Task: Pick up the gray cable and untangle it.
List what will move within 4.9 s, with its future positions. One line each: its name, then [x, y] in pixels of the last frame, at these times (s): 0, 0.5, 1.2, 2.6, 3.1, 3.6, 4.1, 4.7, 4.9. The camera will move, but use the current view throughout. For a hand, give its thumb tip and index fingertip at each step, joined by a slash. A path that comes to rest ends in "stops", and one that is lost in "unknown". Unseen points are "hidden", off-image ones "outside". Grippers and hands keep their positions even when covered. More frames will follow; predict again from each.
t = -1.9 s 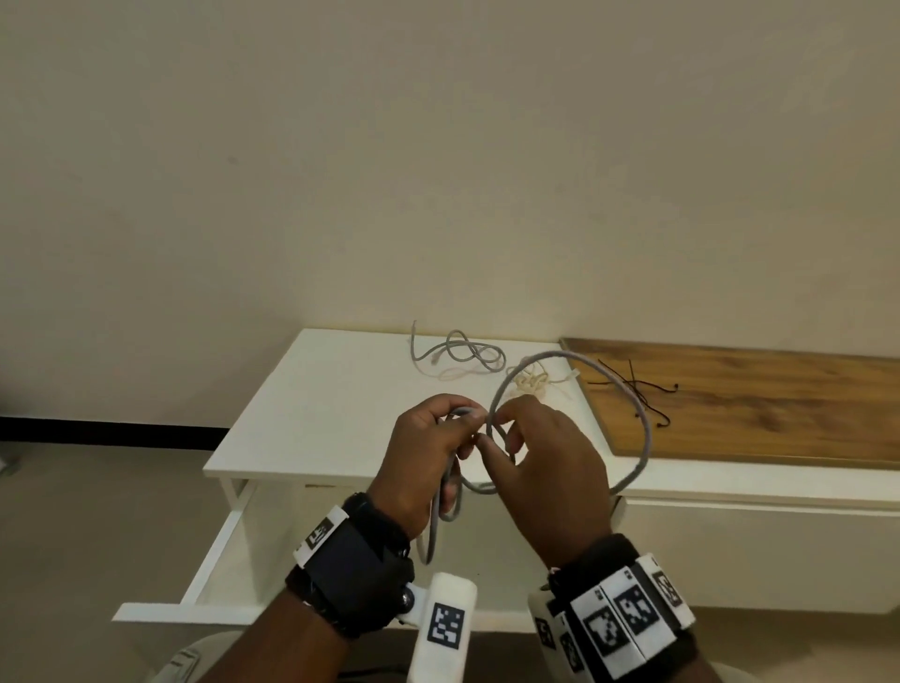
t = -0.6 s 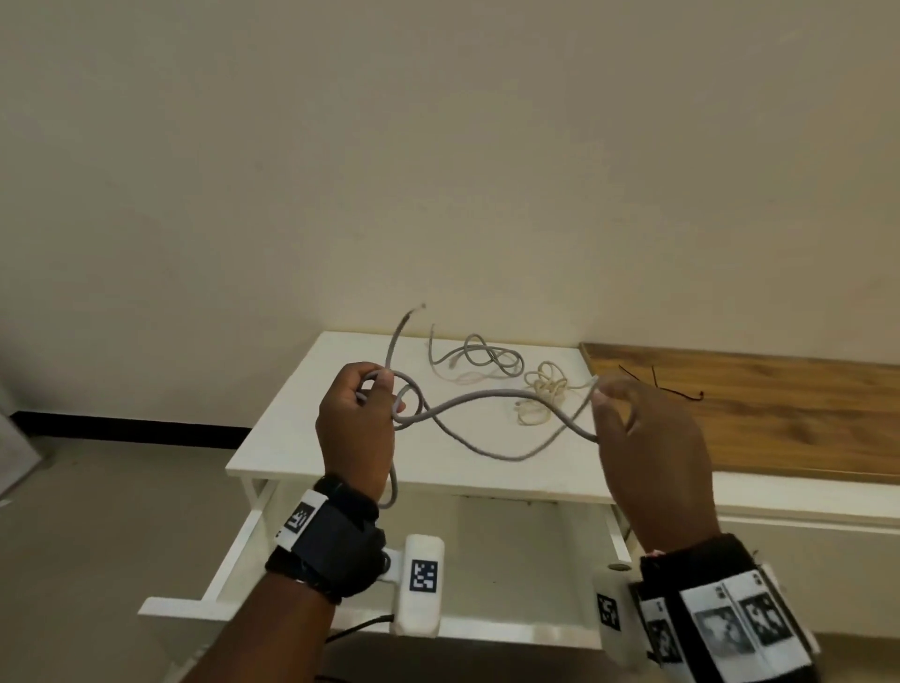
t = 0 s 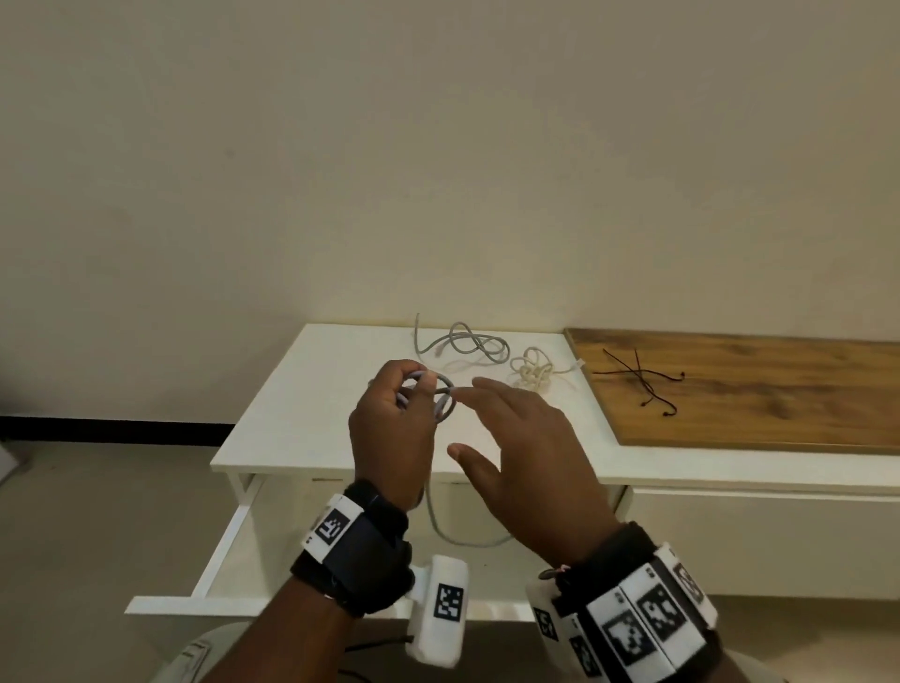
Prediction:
long gray network cable: [442, 396] [460, 391] [443, 396] [447, 429] [471, 539] [511, 429] [489, 404] [461, 419] [481, 396]
left hand: [425, 374]/[430, 374] [430, 388]/[434, 391] [408, 391]/[411, 398] [413, 382]/[415, 390] [373, 379]/[375, 385] [460, 387]/[459, 396] [426, 362]/[432, 383] [412, 379]/[429, 387] [446, 385]/[460, 397]
right hand: [451, 452]/[453, 398] [528, 391]/[520, 400] [540, 381]/[526, 399] [544, 371]/[530, 395] unknown

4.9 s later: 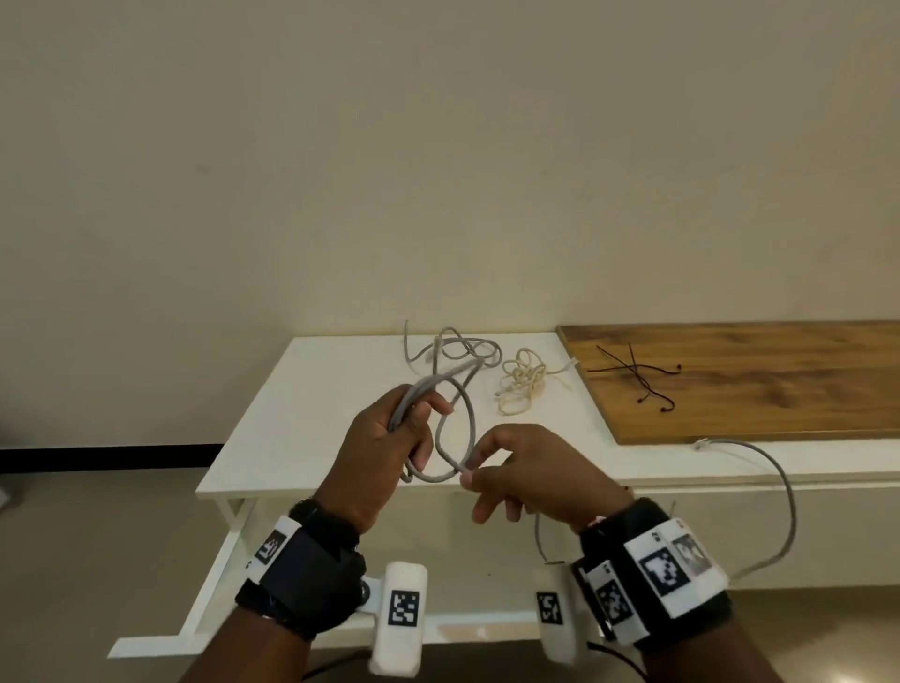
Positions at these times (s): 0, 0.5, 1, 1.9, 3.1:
long gray network cable: [465, 408] [481, 436] [461, 456] [422, 452] [454, 442]
left hand: [427, 399]/[444, 410] [438, 412]/[453, 455] [407, 409]/[403, 442] [353, 403]/[367, 424] [376, 414]/[385, 443]
right hand: [461, 476]/[469, 469] [462, 460]/[473, 436] [524, 380]/[523, 418] [551, 380]/[533, 374] [606, 365]/[578, 403]

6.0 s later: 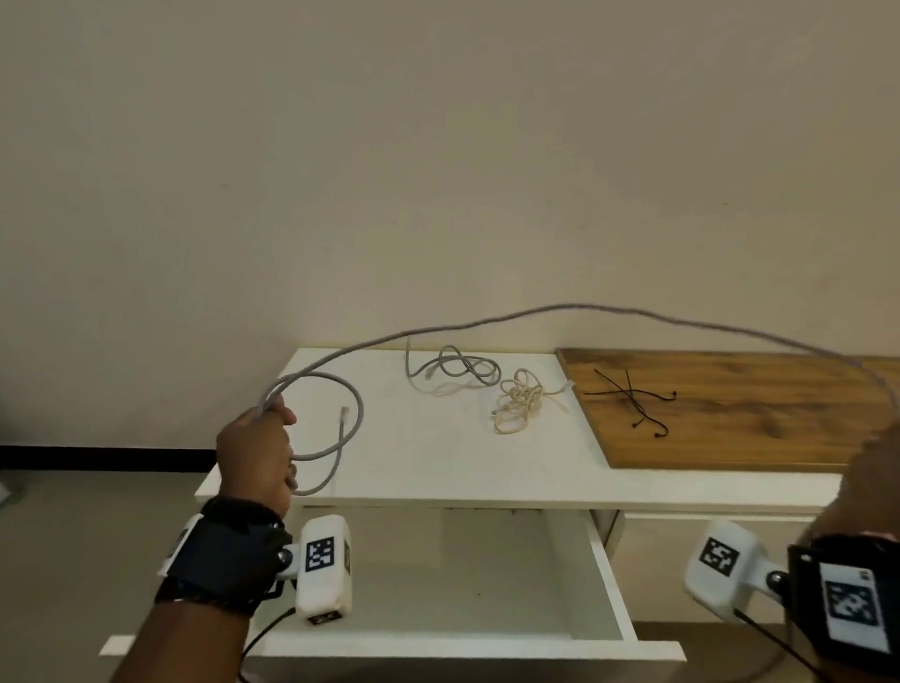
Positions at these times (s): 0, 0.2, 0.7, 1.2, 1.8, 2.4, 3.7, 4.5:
long gray network cable: [520, 314] [537, 313] [481, 440] [497, 394] [487, 410] [465, 427] [452, 436] [428, 439]
left hand: [279, 411]/[292, 420] [332, 394]/[344, 422] [418, 410]/[421, 441] [437, 436]/[445, 440] [408, 422]/[431, 418] [427, 415]/[392, 444] [412, 452]/[392, 460] [425, 418]/[433, 430]

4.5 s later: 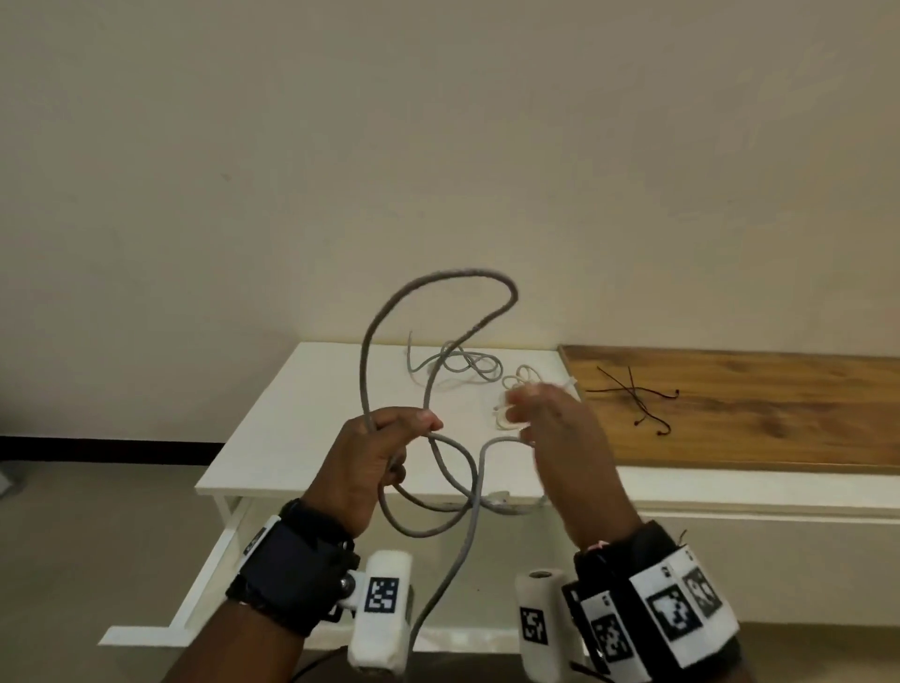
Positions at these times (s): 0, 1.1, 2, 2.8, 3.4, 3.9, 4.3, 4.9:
long gray network cable: [430, 434] [482, 357] [432, 411] [464, 438] [466, 455] [467, 469] [468, 480] [469, 426]
left hand: [427, 413]/[436, 425] [372, 393]/[354, 425] [396, 388]/[370, 428] [398, 392]/[376, 425] unknown
right hand: [532, 381]/[504, 398] [873, 301]/[833, 339] [479, 433]/[474, 452] [447, 462]/[436, 489] unknown

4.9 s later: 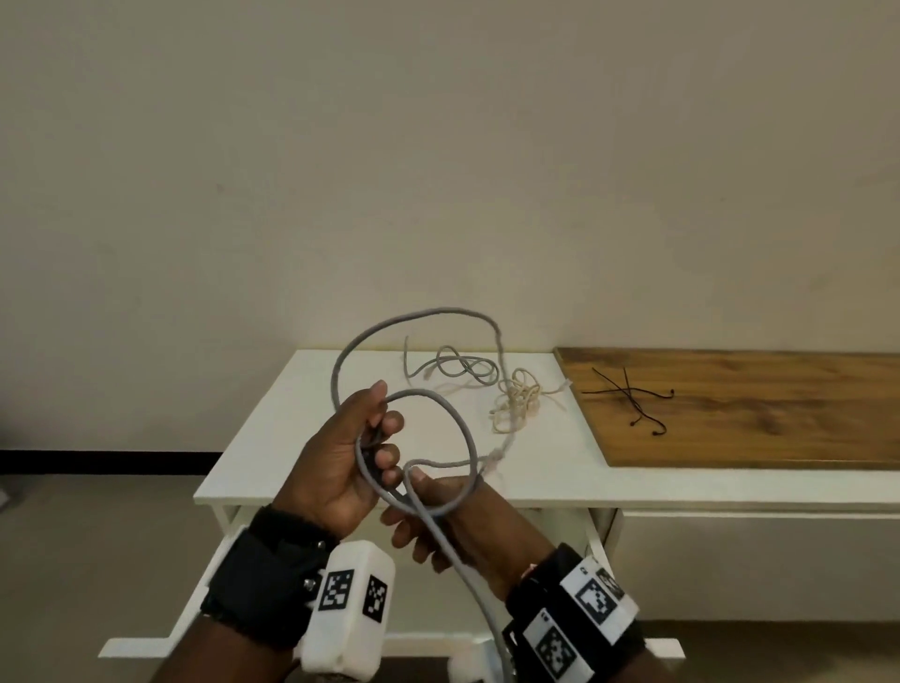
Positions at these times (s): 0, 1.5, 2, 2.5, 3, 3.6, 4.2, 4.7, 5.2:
long gray network cable: [464, 430] [591, 355] [464, 466] [472, 451] [478, 454] [500, 463] [525, 402] [512, 445] [594, 340]
left hand: [381, 385]/[372, 419] [409, 409]/[401, 418] [481, 488]/[467, 431] [392, 428]/[411, 433] [288, 409]/[305, 416] [324, 379]/[335, 377] [291, 415]/[280, 431] [450, 404]/[461, 423] [535, 375]/[561, 419]
right hand: [413, 466]/[389, 523] [830, 456]/[875, 486] [478, 487]/[482, 496] [539, 444]/[531, 452] [682, 391]/[670, 400] [594, 534]/[579, 546] [835, 345]/[839, 377] [731, 352]/[709, 346] [658, 345]/[640, 356]

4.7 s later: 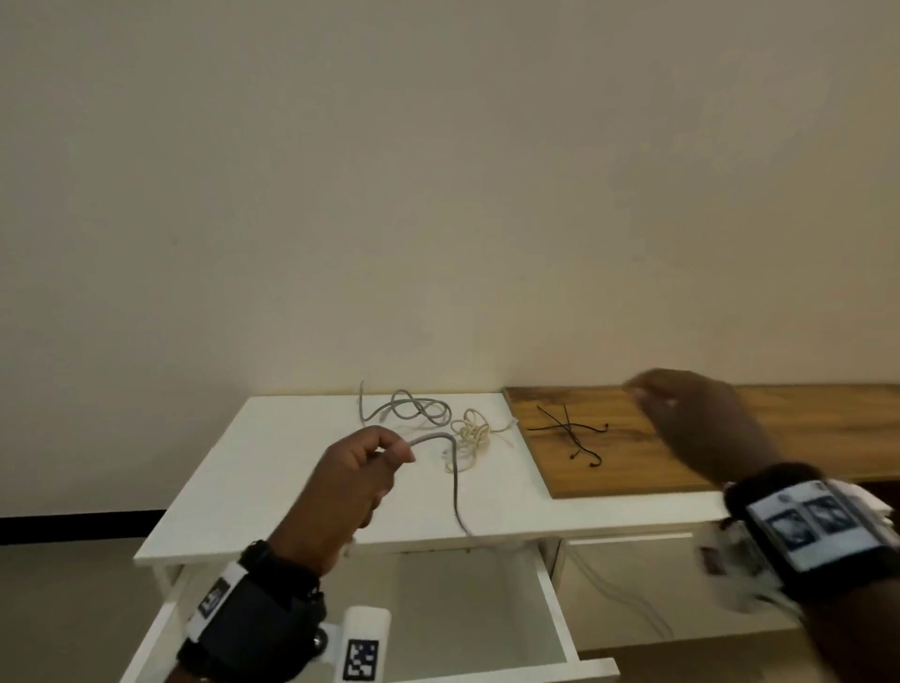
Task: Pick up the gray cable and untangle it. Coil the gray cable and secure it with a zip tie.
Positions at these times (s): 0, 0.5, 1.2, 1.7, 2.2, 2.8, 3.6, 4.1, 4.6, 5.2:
long gray network cable: [456, 486] [516, 393] [498, 344] [420, 354] [415, 383] [462, 295] [409, 288] [390, 302] [325, 295] [426, 245]
left hand: [400, 451]/[410, 468] [469, 424]/[491, 461] [314, 307]/[282, 331] [38, 332]/[7, 375] [29, 444]/[37, 480] [462, 267]/[471, 267] unknown
right hand: [631, 397]/[616, 392] [566, 396]/[553, 405] [627, 366]/[633, 399] [675, 368]/[679, 388] [686, 315]/[678, 353] [544, 249]/[535, 284] [726, 287]/[738, 323] [745, 263]/[745, 301] [483, 253]/[498, 307] [597, 276]/[580, 299]

